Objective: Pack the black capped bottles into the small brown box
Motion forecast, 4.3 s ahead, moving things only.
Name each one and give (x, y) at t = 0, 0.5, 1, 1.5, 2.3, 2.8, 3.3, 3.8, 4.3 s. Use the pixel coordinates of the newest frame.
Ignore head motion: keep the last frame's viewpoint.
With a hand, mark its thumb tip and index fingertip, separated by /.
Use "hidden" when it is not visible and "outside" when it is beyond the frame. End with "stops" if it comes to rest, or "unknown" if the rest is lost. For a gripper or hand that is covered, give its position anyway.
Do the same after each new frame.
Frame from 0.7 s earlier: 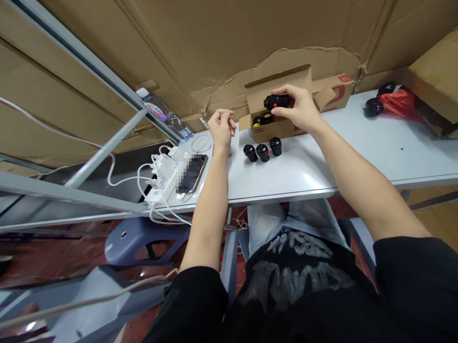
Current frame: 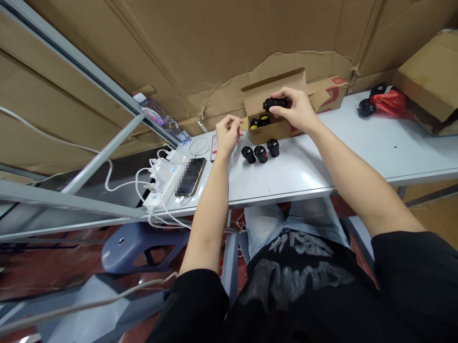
black bottle with red button: (276, 104) (280, 104) (272, 115) hidden hidden hidden hidden hidden hidden
black bottle with red button: (260, 153) (260, 153) (260, 153) (260, 153) (253, 136) (257, 121) (264, 113) (265, 113) (269, 109)
left hand: (240, 113)/(240, 124) (246, 116)/(244, 125) (250, 127)/(251, 125) (253, 124)/(244, 128) (257, 141)/(253, 133) (251, 129)/(248, 114) (245, 115)/(244, 111) (201, 101)/(210, 112) (254, 121)/(251, 122)
right hand: (265, 113)/(267, 99) (274, 112)/(272, 91) (278, 120)/(273, 112) unknown

